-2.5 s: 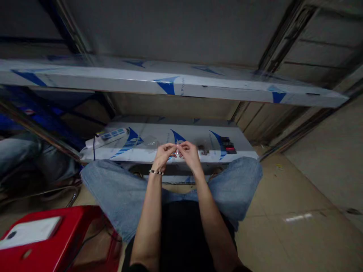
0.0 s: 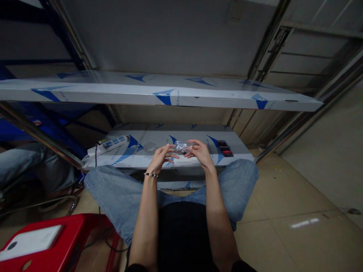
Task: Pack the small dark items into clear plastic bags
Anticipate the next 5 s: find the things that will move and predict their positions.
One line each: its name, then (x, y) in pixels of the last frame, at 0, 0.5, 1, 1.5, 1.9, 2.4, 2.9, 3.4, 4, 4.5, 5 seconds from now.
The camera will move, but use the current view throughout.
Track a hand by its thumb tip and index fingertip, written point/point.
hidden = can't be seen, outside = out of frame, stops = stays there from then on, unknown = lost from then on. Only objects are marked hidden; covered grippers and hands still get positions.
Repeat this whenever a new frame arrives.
small clear plastic bag: (181, 148) (181, 149) (178, 148) (180, 145) (180, 148) (186, 153) (187, 156) (169, 143) (152, 149) stops
handful of small dark items: hidden hidden hidden hidden hidden hidden hidden hidden (192, 158) (193, 155) (188, 152)
left hand: (171, 146)/(175, 148) (178, 148)/(176, 146) (174, 144)/(173, 144) (176, 145)/(176, 144) (181, 147)/(179, 146) (185, 151)/(187, 151) (186, 151)/(186, 153) (165, 142)/(164, 143) (148, 154)/(147, 154) (152, 155)/(145, 151) (185, 167)/(189, 160)
right hand: (187, 149)/(188, 143) (188, 149)/(189, 147) (185, 148)/(184, 143) (186, 143)/(187, 140) (191, 140)/(185, 143) (195, 149)/(191, 153) (193, 151)/(192, 156) (194, 154)/(194, 160) (196, 155)/(196, 157) (197, 153)/(194, 152) (192, 146)/(190, 147)

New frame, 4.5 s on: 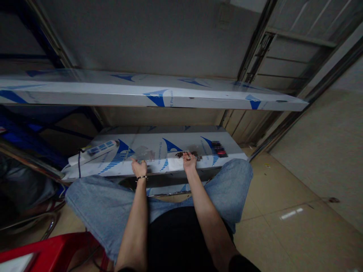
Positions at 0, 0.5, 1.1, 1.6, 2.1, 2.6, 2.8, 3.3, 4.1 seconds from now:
small clear plastic bag: (194, 153) (194, 153) (196, 153) (201, 143) (177, 154) (172, 164) (171, 164) (170, 157) (171, 161)
left hand: (145, 160)/(136, 155) (181, 170)/(185, 162) (179, 173)/(182, 162) (176, 152)/(177, 150) (172, 153)/(173, 152) (168, 170)/(169, 164) (166, 169)/(167, 164) (164, 156)/(163, 157) (171, 159)/(167, 150)
right hand: (192, 155)/(190, 154) (187, 147)/(185, 149) (199, 157)/(197, 157) (201, 146)/(198, 143) (178, 149)/(178, 145) (178, 165)/(179, 161) (176, 166)/(176, 164) (175, 158)/(173, 158) (175, 155)/(176, 157)

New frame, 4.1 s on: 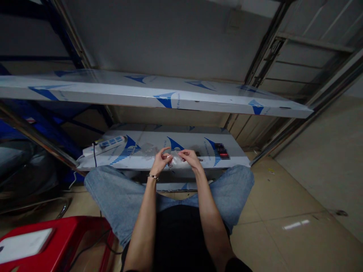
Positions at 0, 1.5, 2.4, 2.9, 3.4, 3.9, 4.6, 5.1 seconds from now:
small clear plastic bag: (174, 158) (177, 155) (176, 153) (181, 150) (178, 148) (177, 148) (179, 150) (183, 155)
left hand: (174, 157)/(171, 148) (177, 157)/(176, 162) (170, 148)/(171, 148) (174, 149)/(177, 147) (173, 149)/(172, 147) (172, 148)/(172, 147) (174, 151)/(172, 150) (183, 152)/(182, 151)
right hand: (178, 153)/(179, 155) (178, 155)/(178, 156) (180, 149)/(181, 150) (183, 148)/(183, 148) (185, 147)/(187, 145) (182, 149)/(181, 146) (192, 141)/(185, 145) (189, 152)/(186, 153)

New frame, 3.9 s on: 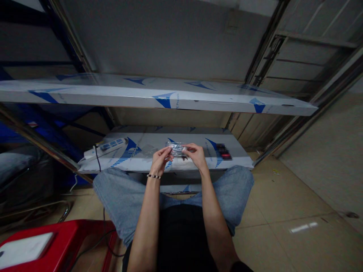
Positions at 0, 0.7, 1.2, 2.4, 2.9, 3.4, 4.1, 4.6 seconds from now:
small clear plastic bag: (177, 150) (179, 152) (184, 157) (184, 154) (150, 152) (155, 153) hidden hidden
small clear plastic bag: hidden hidden (198, 154) (198, 154) (198, 154) (199, 154) (200, 153) (201, 147)
handful of small dark items: hidden hidden (185, 160) hidden (193, 162) hidden hidden hidden
left hand: (172, 150)/(172, 148) (174, 152)/(172, 151) (183, 153)/(182, 153) (179, 150)/(178, 151) (146, 157)/(146, 157) (160, 156)/(153, 149) (183, 166)/(188, 166) (185, 158)/(190, 154)
right hand: (182, 151)/(182, 147) (193, 142)/(186, 146) (190, 153)/(187, 154) unknown

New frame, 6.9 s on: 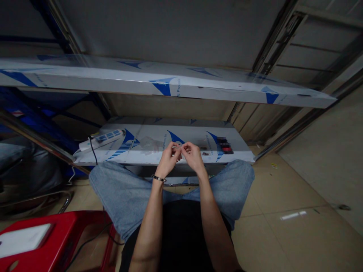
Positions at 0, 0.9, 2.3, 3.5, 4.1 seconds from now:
left hand: (182, 149)/(181, 149) (180, 152)/(178, 158) (174, 147)/(175, 143) (172, 147)/(170, 149) (184, 149)/(180, 146)
right hand: (181, 148)/(181, 150) (181, 150)/(181, 152) (188, 145)/(189, 144) (195, 138)/(191, 135) (192, 146)/(189, 148)

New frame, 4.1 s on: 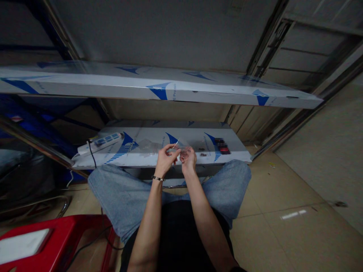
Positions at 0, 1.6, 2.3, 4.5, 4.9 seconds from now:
small clear plastic bag: (181, 152) (182, 153) (183, 153) (147, 149) (147, 149)
handful of small dark items: (184, 158) hidden (184, 159) (181, 150) (182, 151)
left hand: (182, 150)/(178, 147) (183, 156)/(183, 156) (182, 153)/(183, 154) (179, 172)/(185, 161) (176, 174)/(183, 160)
right hand: (190, 147)/(187, 149) (186, 150)/(182, 155) (187, 148)/(183, 153) (185, 142)/(183, 143) unknown

